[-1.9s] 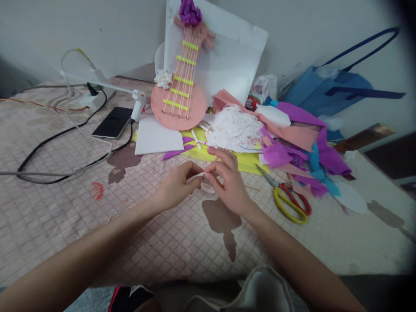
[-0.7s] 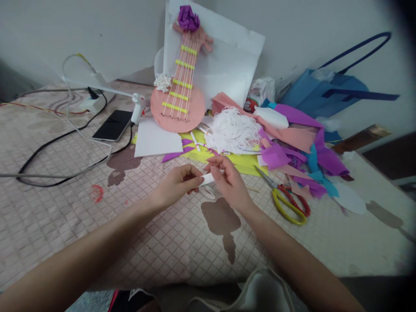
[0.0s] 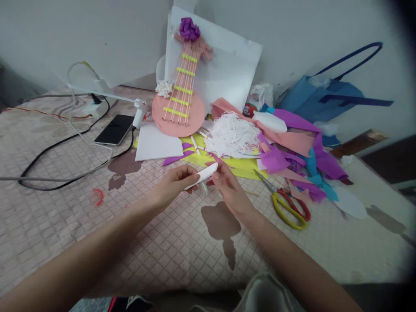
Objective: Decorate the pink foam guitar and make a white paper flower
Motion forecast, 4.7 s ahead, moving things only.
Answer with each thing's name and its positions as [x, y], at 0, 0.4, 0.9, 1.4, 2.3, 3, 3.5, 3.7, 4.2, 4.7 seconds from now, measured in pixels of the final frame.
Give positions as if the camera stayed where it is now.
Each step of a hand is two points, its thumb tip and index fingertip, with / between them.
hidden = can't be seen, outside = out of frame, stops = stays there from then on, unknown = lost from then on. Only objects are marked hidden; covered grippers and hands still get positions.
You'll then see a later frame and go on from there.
folded white paper: [202, 176] [201, 176] [201, 178] [204, 182] [201, 192] [202, 187] [204, 187] [206, 185] [202, 183] [203, 182]
clear plastic thread spool: [204, 186] [203, 186] [203, 188] [202, 200] [204, 204] [202, 201] [198, 200] [198, 198] [200, 197] [205, 199]
left hand: [202, 176]/[198, 181] [201, 176]/[196, 179] [202, 179]/[198, 181] [203, 183]/[199, 187] [205, 187]/[204, 186] [203, 189]/[203, 184] [200, 186]/[202, 185] [198, 184]/[205, 185] [198, 194]/[207, 182] [198, 186]/[204, 182]
right hand: [212, 175]/[208, 167] [204, 185]/[200, 173] [205, 187]/[201, 174] [209, 192]/[212, 163] [211, 190]/[204, 189] [207, 188]/[204, 189] [207, 189]/[204, 189] [208, 188]/[206, 188] stops

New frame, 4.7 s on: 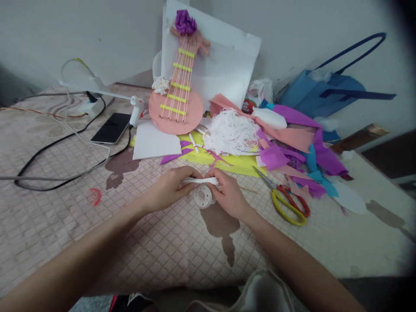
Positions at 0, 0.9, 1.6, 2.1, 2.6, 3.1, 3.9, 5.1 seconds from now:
folded white paper: [201, 180] [200, 167] [204, 170] [206, 173] [205, 177] [202, 170] [196, 175] [200, 186]
clear plastic thread spool: [203, 197] [200, 180] [201, 185] [207, 191] [206, 196] [202, 186] [202, 180] [203, 203]
left hand: [196, 184]/[202, 180] [191, 171]/[194, 168] [194, 174]/[199, 171] [199, 179]/[204, 178] [202, 181]/[201, 185] [196, 174]/[197, 176] [197, 172]/[197, 181] [202, 180]/[203, 187]
right hand: [207, 184]/[205, 183] [202, 183]/[204, 186] [208, 176]/[203, 169] [206, 176]/[207, 174] [202, 179]/[205, 180] [204, 178]/[203, 171] [202, 183]/[200, 174] [203, 191]/[207, 184]

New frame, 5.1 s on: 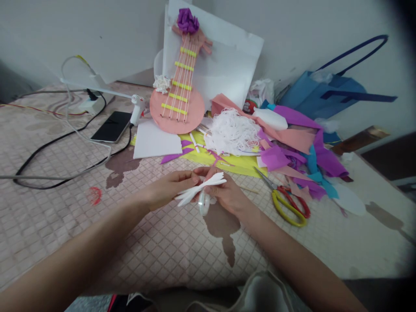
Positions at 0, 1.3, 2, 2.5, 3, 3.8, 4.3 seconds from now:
folded white paper: [201, 186] [193, 166] [193, 170] [193, 169] [194, 173] [197, 178] [197, 182]
clear plastic thread spool: [204, 203] [195, 182] [200, 176] [200, 179] [201, 179] [207, 191] [207, 190]
left hand: [203, 180]/[205, 187] [191, 167]/[192, 173] [195, 168]/[193, 177] [197, 171]/[194, 179] unknown
right hand: [204, 191]/[208, 184] [191, 195]/[193, 184] [207, 182]/[206, 183] [205, 184]/[206, 186] [203, 182]/[205, 182] [201, 185]/[199, 180] [201, 190]/[201, 179]

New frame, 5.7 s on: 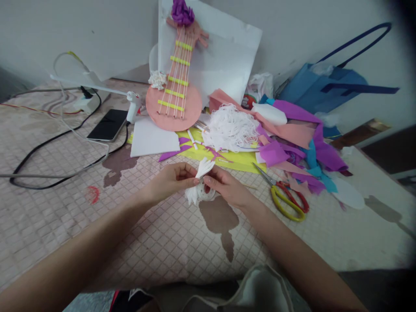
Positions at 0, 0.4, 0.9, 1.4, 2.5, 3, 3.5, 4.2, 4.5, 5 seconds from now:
folded white paper: [200, 178] [198, 177] [193, 171] [194, 172] [194, 164] [195, 166] [200, 164] [208, 161] [212, 158] [215, 162]
clear plastic thread spool: [208, 192] [208, 188] [206, 175] [207, 173] [207, 175] [207, 179] [207, 179] [207, 179] [209, 177] [210, 181]
scissors with red and yellow handles: [283, 194] [283, 194] [283, 194] [283, 194] [283, 194] [282, 192] [280, 191] [274, 196] [259, 191] [254, 187]
left hand: [201, 181]/[197, 178] [201, 181]/[199, 181] [197, 169]/[194, 173] [198, 169]/[194, 175] [197, 167]/[192, 170] [198, 163]/[197, 167] unknown
right hand: [205, 179]/[202, 178] [207, 173]/[208, 171] [203, 182]/[204, 182] [206, 175]/[203, 180] [203, 177]/[204, 179] [280, 186]/[282, 189] [281, 199]/[292, 198] [270, 208]/[270, 186] [256, 200]/[262, 185] [251, 194]/[256, 178]

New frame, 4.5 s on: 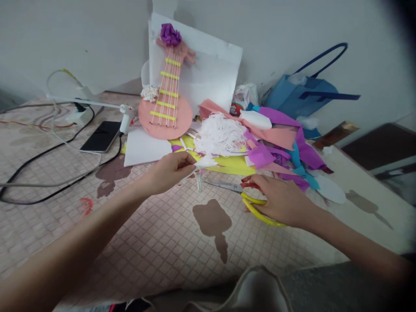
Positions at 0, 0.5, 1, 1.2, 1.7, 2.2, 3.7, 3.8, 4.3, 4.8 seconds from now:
folded white paper: [202, 164] [204, 168] [205, 173] [205, 173] [201, 177] [201, 177] [200, 183] stops
clear plastic thread spool: [200, 182] [200, 185] [199, 191] [198, 192] [197, 198] stops
scissors with red and yellow handles: [247, 192] [241, 189] [241, 189] [241, 190] [242, 191] [258, 188] stops
left hand: [196, 169]/[194, 171] [199, 173]/[197, 176] [198, 176]/[200, 178] [200, 177]/[200, 180] [201, 177]/[202, 180] [201, 178]/[203, 181] [200, 183]/[199, 187] stops
right hand: [245, 201]/[251, 187] [240, 195]/[245, 181] [243, 196]/[244, 182] [242, 196]/[244, 182] [243, 196]/[248, 183] [262, 192]/[263, 184] [204, 189]/[208, 192] [204, 189]/[208, 193] [203, 196]/[205, 190] [203, 197]/[206, 191]

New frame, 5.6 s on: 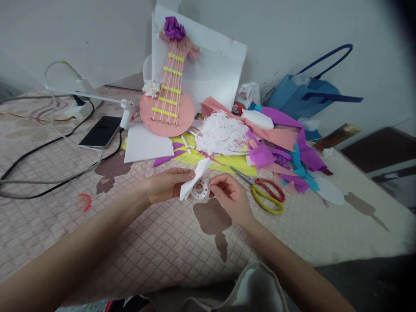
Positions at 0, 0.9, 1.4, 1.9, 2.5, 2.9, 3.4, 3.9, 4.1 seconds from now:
folded white paper: [196, 178] [197, 176] [201, 174] [193, 166] [180, 159] [185, 162] [192, 170] stops
clear plastic thread spool: [200, 190] [203, 187] [207, 182] [210, 171] [189, 136] [184, 139] stops
left hand: [198, 178]/[201, 180] [199, 174]/[200, 179] [202, 174]/[205, 177] [193, 166]/[196, 168] [182, 158]/[180, 162] [187, 161]/[185, 164] [194, 168]/[194, 170] [193, 165]/[191, 171] [192, 165]/[191, 171]
right hand: [212, 187]/[213, 187] [214, 184]/[215, 188] [215, 180]/[216, 182] [209, 180]/[210, 178] [193, 144]/[188, 142] [198, 150]/[195, 155] [198, 167]/[201, 172] [194, 167]/[198, 173] [193, 168]/[199, 174]

